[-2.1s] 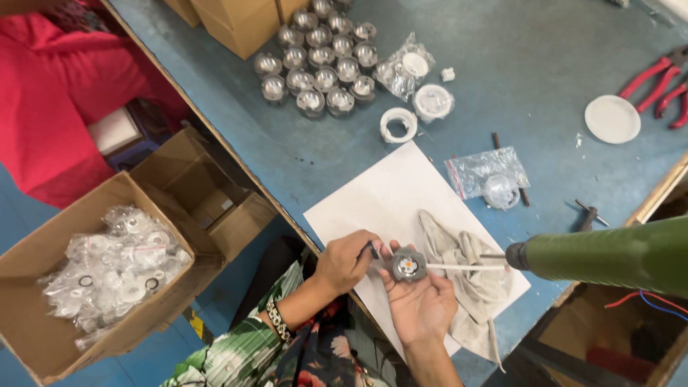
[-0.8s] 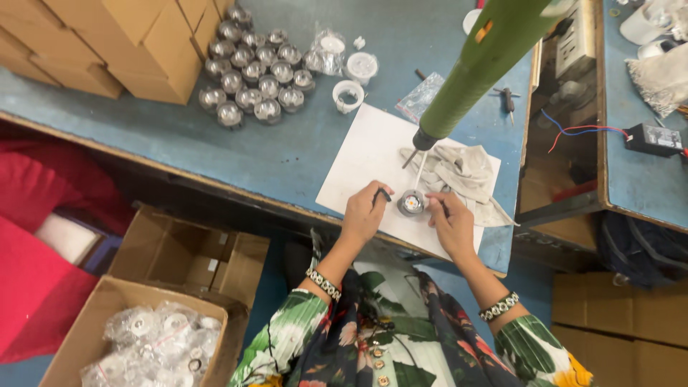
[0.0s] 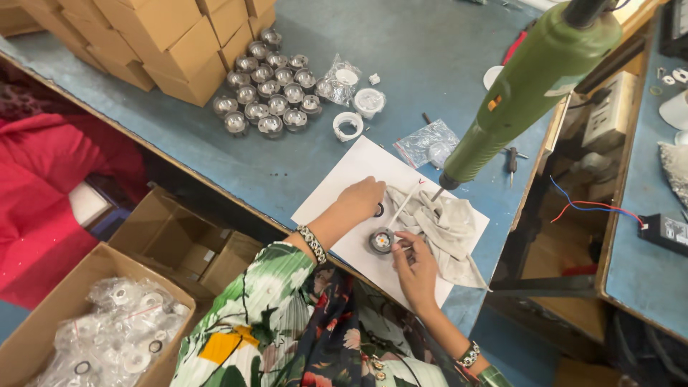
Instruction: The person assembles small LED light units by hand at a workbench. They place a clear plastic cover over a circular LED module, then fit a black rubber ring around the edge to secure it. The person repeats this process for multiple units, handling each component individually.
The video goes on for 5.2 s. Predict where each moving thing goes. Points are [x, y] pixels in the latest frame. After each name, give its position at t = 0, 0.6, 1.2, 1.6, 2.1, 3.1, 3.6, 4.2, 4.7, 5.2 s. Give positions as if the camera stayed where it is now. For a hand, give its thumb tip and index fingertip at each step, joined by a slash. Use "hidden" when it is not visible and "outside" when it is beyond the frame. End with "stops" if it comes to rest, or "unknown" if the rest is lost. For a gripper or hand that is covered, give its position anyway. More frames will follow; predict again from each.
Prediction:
round LED module with white wire: [382, 241] [377, 245] [390, 243] [390, 243] [385, 245] [389, 252] [396, 252] [411, 241] [406, 238] [406, 236]
left hand: [386, 209]/[383, 191] [367, 205]/[362, 193] [390, 265]/[386, 227] [391, 261]/[388, 229] [386, 261]/[389, 231] [390, 266]/[394, 236] [394, 275]/[400, 235] [402, 260]/[417, 230] [397, 259]/[411, 229] [399, 258]/[411, 224]
right hand: [392, 243]/[395, 230] [387, 253]/[390, 240] [404, 253]/[406, 238] [408, 249]/[410, 238] [408, 236]/[415, 219] [415, 239]/[408, 241] [417, 235]/[414, 242] [431, 226]/[425, 230] [423, 224]/[422, 223] [419, 222]/[418, 215]

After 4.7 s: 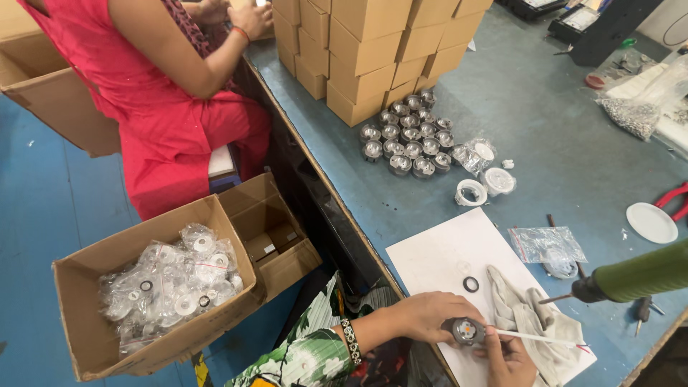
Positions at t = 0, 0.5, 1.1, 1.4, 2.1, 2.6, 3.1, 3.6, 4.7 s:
round LED module with white wire: [467, 330] [468, 328] [459, 337] [459, 342] [462, 347] [463, 344] [460, 341] [453, 346] [449, 345]
left hand: [452, 346]/[481, 323] [454, 346]/[483, 318] [449, 360]/[469, 316] [450, 362]/[471, 327] [453, 370]/[461, 336] [452, 366]/[461, 335] [451, 356]/[464, 323] [446, 337]/[452, 326] [426, 366]/[449, 341]
right hand: [490, 325]/[487, 324] [487, 321]/[486, 313] [483, 344]/[480, 342] [494, 344]/[482, 339] outside outside [471, 384]/[502, 363] [439, 362]/[468, 335] [432, 361]/[461, 334]

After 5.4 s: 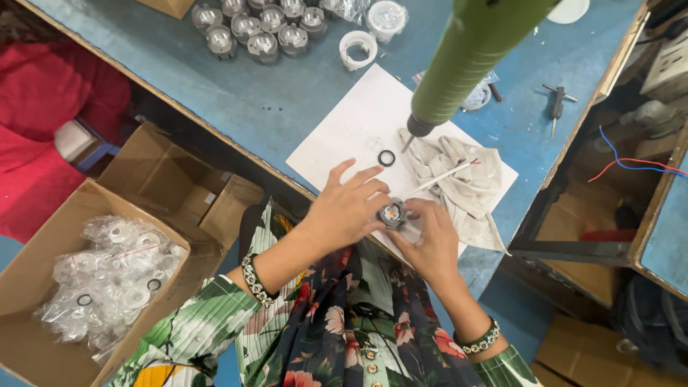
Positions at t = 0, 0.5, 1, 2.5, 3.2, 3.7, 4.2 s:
black rubber ring: [386, 158] [386, 158] hidden [378, 137] [387, 226] [389, 248] [388, 220]
clear plastic cover: [374, 143] [374, 143] hidden hidden [388, 226] [390, 247] [389, 219]
left hand: [380, 228]/[388, 202] [389, 246]/[396, 217] [388, 167]/[391, 164] [377, 153]/[383, 145] [393, 219]/[399, 212] [386, 238]/[395, 232] [377, 208]/[392, 201]
right hand: [387, 229]/[406, 205] [391, 235]/[412, 205] [387, 233]/[411, 199] [386, 233]/[407, 197] [425, 211]/[437, 199] [396, 233]/[395, 223] [402, 196]/[400, 187]

